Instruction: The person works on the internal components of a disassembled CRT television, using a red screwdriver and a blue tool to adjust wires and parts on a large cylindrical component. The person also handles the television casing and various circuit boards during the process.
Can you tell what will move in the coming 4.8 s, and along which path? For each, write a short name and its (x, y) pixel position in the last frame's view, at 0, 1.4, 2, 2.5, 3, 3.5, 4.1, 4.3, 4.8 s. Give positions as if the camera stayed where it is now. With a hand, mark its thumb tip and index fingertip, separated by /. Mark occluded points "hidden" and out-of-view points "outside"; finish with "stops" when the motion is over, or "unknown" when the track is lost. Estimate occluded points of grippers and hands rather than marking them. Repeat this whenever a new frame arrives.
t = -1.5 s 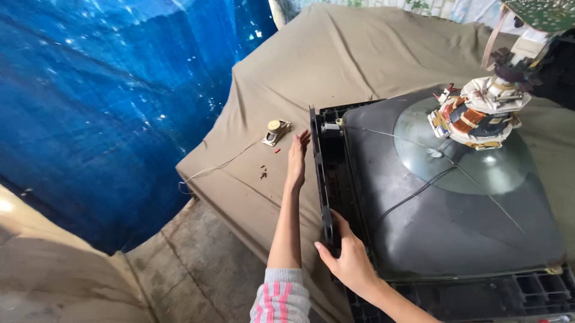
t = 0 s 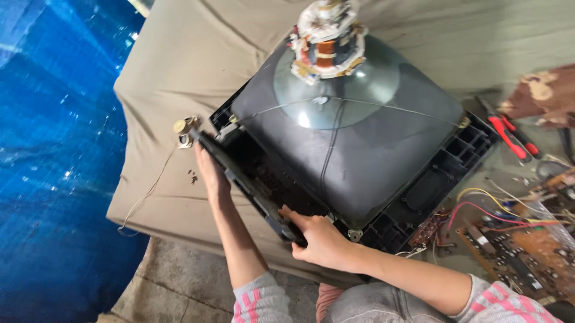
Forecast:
left hand: (209, 142)/(212, 138) (454, 212)/(473, 206) (415, 241)/(438, 237) (496, 264)/(518, 260) (495, 239)/(483, 207) (467, 226)/(468, 201) (450, 221)/(456, 194) (465, 221)/(469, 198) (501, 266)/(507, 255)
right hand: (293, 244)/(279, 208) (524, 159)/(517, 155) (457, 209)/(460, 190) (475, 209)/(465, 193) (486, 202)/(490, 196) (454, 188)/(463, 219) (447, 182)/(448, 209) (440, 202)/(451, 209) (510, 259)/(507, 236)

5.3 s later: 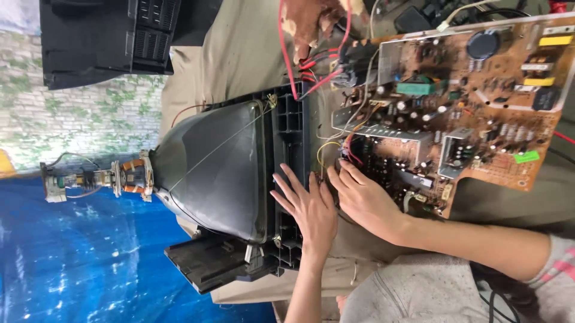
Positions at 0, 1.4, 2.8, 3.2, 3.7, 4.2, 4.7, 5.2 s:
red screwdriver with clear handle: hidden (331, 130) (213, 244) (136, 208) (152, 179) (158, 184) (165, 185) (156, 199)
left hand: (323, 182)/(311, 172) (343, 177)/(335, 162) (173, 286)/(174, 286) (114, 261)/(96, 266) (102, 235)/(86, 211) (112, 219)/(101, 199) (109, 220)/(97, 199) (118, 217)/(103, 198)
right hand: (345, 188)/(344, 181) (367, 180)/(367, 178) (174, 281)/(177, 283) (87, 261)/(96, 253) (110, 212)/(115, 212) (117, 214)/(127, 208) (129, 213)/(137, 204) (118, 227)/(127, 217)

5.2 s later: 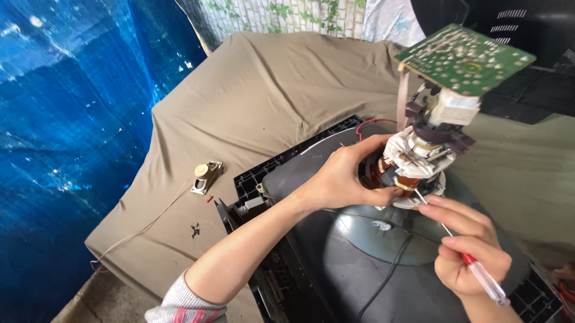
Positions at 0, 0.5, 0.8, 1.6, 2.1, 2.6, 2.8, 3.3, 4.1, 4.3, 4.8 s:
red screwdriver with clear handle: (465, 255) (471, 252) (464, 253) (448, 253) (480, 249) (467, 252) (457, 254) (466, 252) (515, 220) (507, 217) (483, 217)
left hand: (392, 193)/(403, 141) (386, 192)/(395, 142) (376, 187)/(389, 143) (371, 188)/(383, 142) (371, 193)/(384, 139) (383, 192)/(392, 136) (386, 193)/(391, 136) (387, 193)/(392, 134) (407, 189)/(409, 138) (416, 196)/(416, 138) (438, 200)/(439, 140)
right hand: (446, 250)/(450, 244) (422, 224)/(421, 215) (412, 222)/(410, 212) (396, 214)/(394, 209) (425, 225)/(426, 213) (417, 220)/(416, 211) (411, 216)/(404, 208) (419, 212)/(411, 210) (482, 196)/(468, 193) (484, 201)/(475, 198) (481, 212)/(492, 214)

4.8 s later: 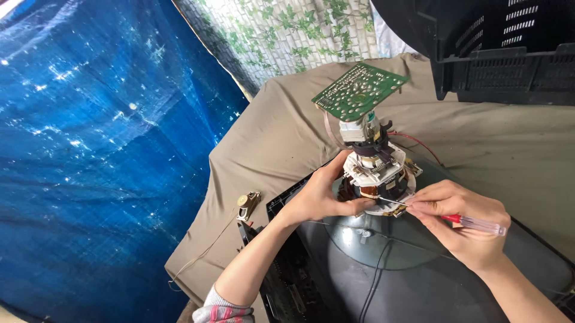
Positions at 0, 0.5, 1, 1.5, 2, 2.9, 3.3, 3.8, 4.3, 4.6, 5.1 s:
red screwdriver with clear handle: (451, 217) (455, 216) (453, 219) (456, 218) (452, 215) (453, 219) (406, 252) (402, 248) (413, 246) (391, 245) (362, 252)
left hand: (371, 205)/(371, 153) (377, 205)/(376, 160) (377, 204)/(378, 158) (379, 203)/(378, 158) (380, 203)/(379, 164) (375, 199)/(374, 162) (373, 200)/(373, 161) (362, 200)/(362, 160) (352, 205)/(356, 162) stops
right hand: (411, 211)/(417, 212) (417, 212)/(422, 211) (414, 212)/(422, 212) (415, 210)/(422, 211) (417, 211)/(420, 208) (418, 211)/(419, 208) (386, 226)/(389, 223) (379, 222)/(383, 221) (393, 216)/(395, 219) (377, 216)/(378, 220) (359, 220)/(359, 214)

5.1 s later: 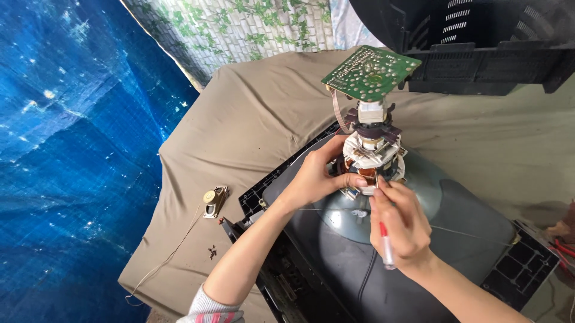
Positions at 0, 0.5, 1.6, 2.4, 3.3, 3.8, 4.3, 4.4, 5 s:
CRT television tube in black front casing: (373, 233) (373, 233) (373, 233) (373, 233) (373, 233) (373, 233) (381, 245) stops
red screwdriver with clear handle: (383, 229) (408, 227) (436, 213) (435, 203) (413, 226) (446, 271) outside outside outside
left hand: (365, 183)/(362, 142) (374, 181)/(366, 139) (378, 173)/(369, 140) (370, 175)/(361, 147) (356, 190)/(356, 148) (238, 254)/(248, 231) outside outside outside
right hand: (376, 198)/(376, 192) (390, 199)/(391, 196) (407, 187)/(407, 188) (402, 180)/(404, 184) (389, 199)/(394, 201) (433, 247)/(416, 227) outside outside outside

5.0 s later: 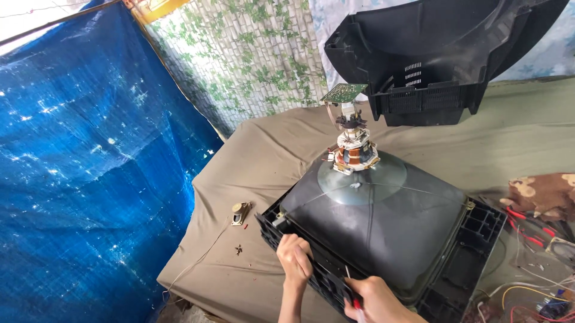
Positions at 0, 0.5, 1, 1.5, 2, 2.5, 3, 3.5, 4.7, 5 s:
red screwdriver with clear handle: (355, 301) (389, 284) (357, 200) (340, 181) (356, 181) (359, 180) (351, 177) (367, 173) (358, 165) (356, 167)
left hand: (297, 245)/(308, 262) (314, 234)/(321, 264) (321, 156)/(322, 147) (323, 158)/(320, 157) (317, 147)/(318, 148) (321, 155)/(323, 149) (324, 156)/(326, 151) (332, 153)/(324, 149) stops
right hand: (345, 303)/(349, 301) (397, 269)/(373, 274) (349, 196)/(346, 193) (334, 171)/(338, 174) (350, 170)/(350, 169) (353, 172)/(354, 170) (345, 167)/(346, 171) (357, 166)/(363, 168) (348, 161)/(355, 161) (345, 168)/(353, 163)

